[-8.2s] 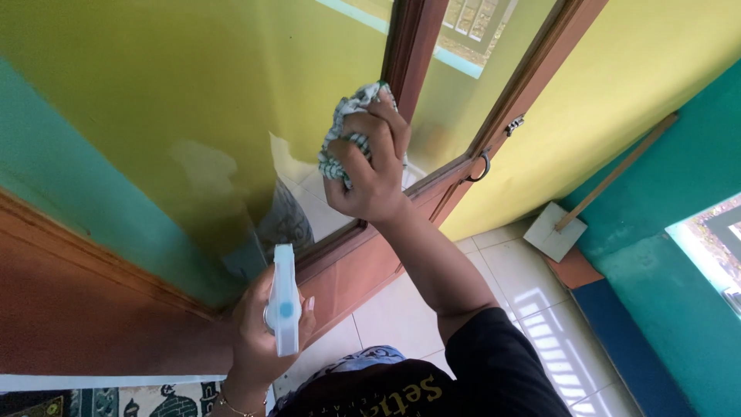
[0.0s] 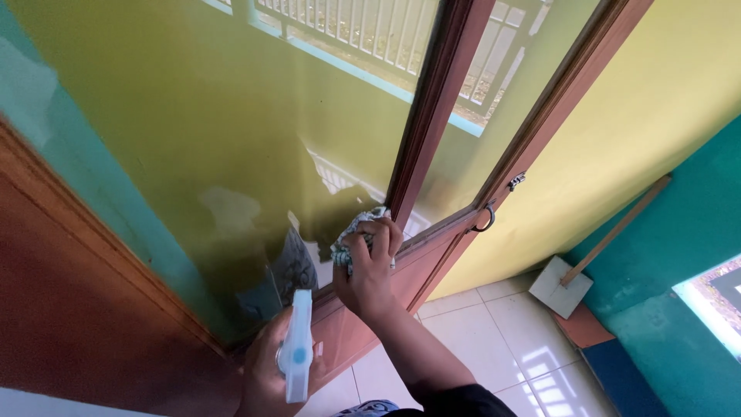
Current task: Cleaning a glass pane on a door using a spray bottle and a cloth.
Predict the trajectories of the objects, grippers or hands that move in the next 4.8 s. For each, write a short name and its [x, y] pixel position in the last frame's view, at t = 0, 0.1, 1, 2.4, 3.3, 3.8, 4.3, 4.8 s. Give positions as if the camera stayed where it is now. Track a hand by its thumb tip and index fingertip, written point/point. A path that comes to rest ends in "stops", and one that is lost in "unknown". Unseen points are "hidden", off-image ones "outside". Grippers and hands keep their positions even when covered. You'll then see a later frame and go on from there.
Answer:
translucent spray bottle: hidden hidden [298, 363] [291, 369] [284, 370] [296, 371] [304, 359] [302, 357]
green and white checked cloth: [361, 237] [362, 230] [333, 265] [349, 229] [349, 228] [350, 233] [347, 239] [335, 257]
right hand: [345, 258]/[346, 238] [346, 253]/[346, 232] [313, 282]/[317, 267] [326, 253]/[336, 221] [331, 246]/[339, 215] [334, 249]/[341, 219] [334, 256]/[337, 226] [326, 267]/[334, 241]

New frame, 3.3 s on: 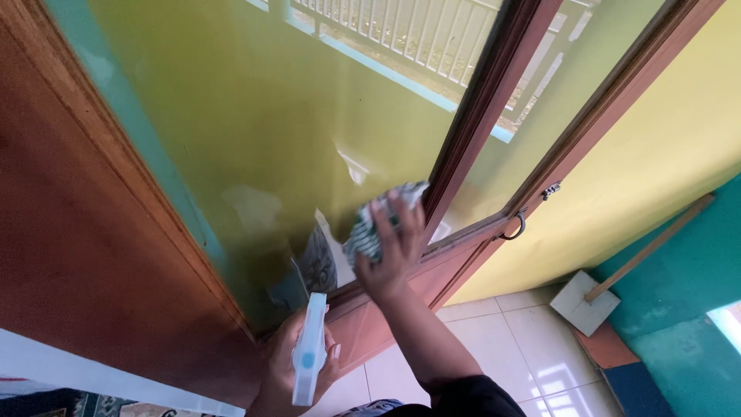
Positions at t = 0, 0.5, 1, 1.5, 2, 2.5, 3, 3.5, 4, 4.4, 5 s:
translucent spray bottle: [307, 357] [320, 359] [328, 348] [325, 346] [325, 348] [320, 344] [318, 342] [330, 346] [334, 351] [332, 354] [332, 358]
green and white checked cloth: [382, 222] [382, 227] [379, 233] [364, 250] [358, 263] [359, 258] [380, 247] [383, 250] [380, 254] [382, 253] [383, 246]
left hand: [340, 351]/[319, 305] [346, 352]/[319, 310] [353, 345]/[328, 305] [351, 342]/[325, 303] [350, 339]/[324, 303] [349, 335]/[326, 298] [349, 336]/[325, 296] [358, 338]/[329, 299] stops
right hand: [363, 238]/[373, 208] [365, 242]/[375, 212] [364, 249]/[370, 219] [354, 260]/[365, 233] [338, 282]/[342, 255] [347, 270]/[350, 255] [354, 265]/[359, 251] [363, 268]/[365, 255] [358, 273]/[359, 263] [356, 271]/[361, 258] [363, 264]/[374, 243]

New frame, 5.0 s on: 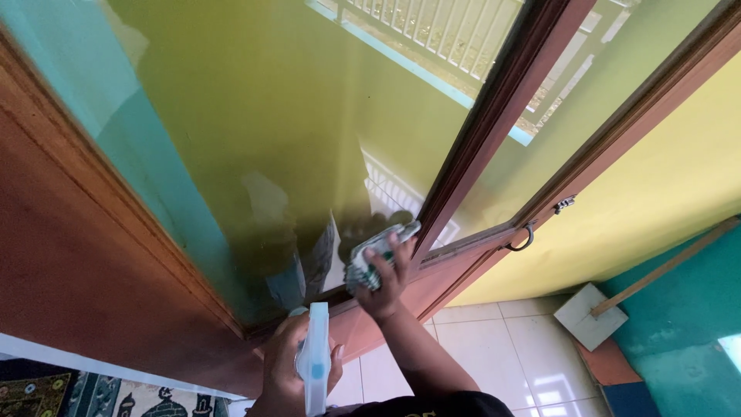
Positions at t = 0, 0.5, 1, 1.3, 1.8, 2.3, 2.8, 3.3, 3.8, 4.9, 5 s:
green and white checked cloth: [379, 255] [362, 260] [363, 263] [390, 244] [382, 249] [368, 255] [363, 259] [360, 264] [365, 257] [373, 252] [352, 263]
right hand: [357, 271]/[369, 251] [349, 268]/[357, 254] [351, 278]/[357, 259] [357, 264]/[368, 249] [354, 270]/[367, 247] [352, 270]/[361, 252] [352, 272]/[359, 256] [332, 273]/[331, 273] [338, 273]/[344, 272] [345, 267]/[353, 255] [339, 274]/[344, 263]

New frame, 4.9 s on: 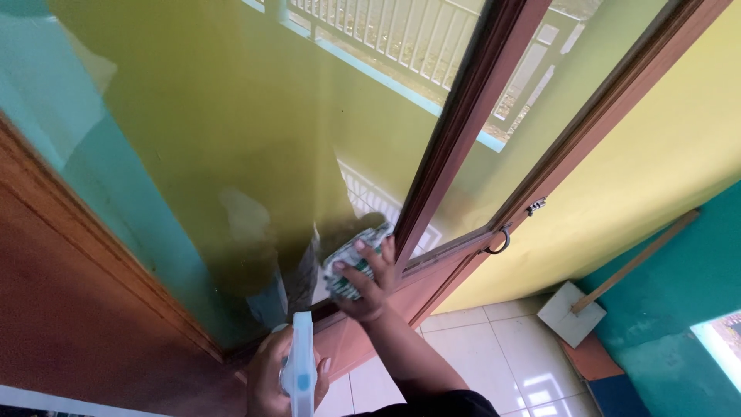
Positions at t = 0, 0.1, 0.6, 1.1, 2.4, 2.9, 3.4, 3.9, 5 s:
translucent spray bottle: [300, 374] [301, 372] [301, 371] [295, 359] [294, 358] [295, 361] [289, 362] [292, 366] [295, 364]
green and white checked cloth: [355, 259] [336, 271] [337, 270] [349, 261] [354, 258] [363, 254] [363, 248] [361, 253] [339, 270]
right hand: [329, 276]/[336, 263] [324, 283]/[328, 272] [315, 285]/[313, 280] [332, 275]/[338, 264] [325, 282]/[326, 275] [324, 279]/[330, 271] [330, 272]/[335, 260] [335, 271]/[342, 255] [319, 288]/[313, 277]

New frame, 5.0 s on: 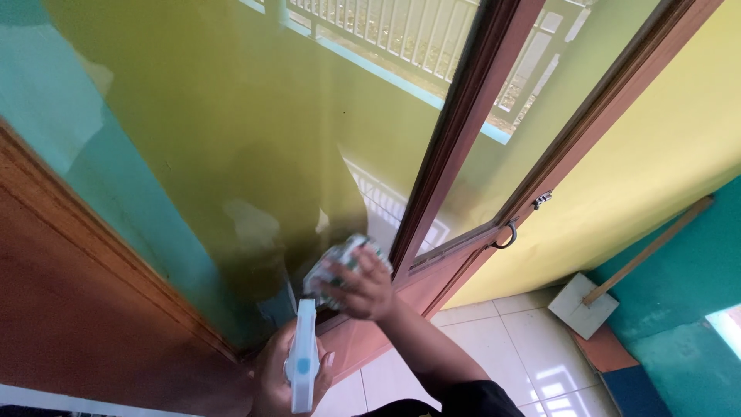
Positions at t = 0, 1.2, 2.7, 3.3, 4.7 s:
green and white checked cloth: [344, 270] [335, 269] [374, 238] [343, 259] [352, 253]
right hand: [324, 288]/[318, 277] [321, 286]/[328, 265] [338, 260]/[341, 242] [328, 275]/[336, 256] [321, 275]/[322, 259]

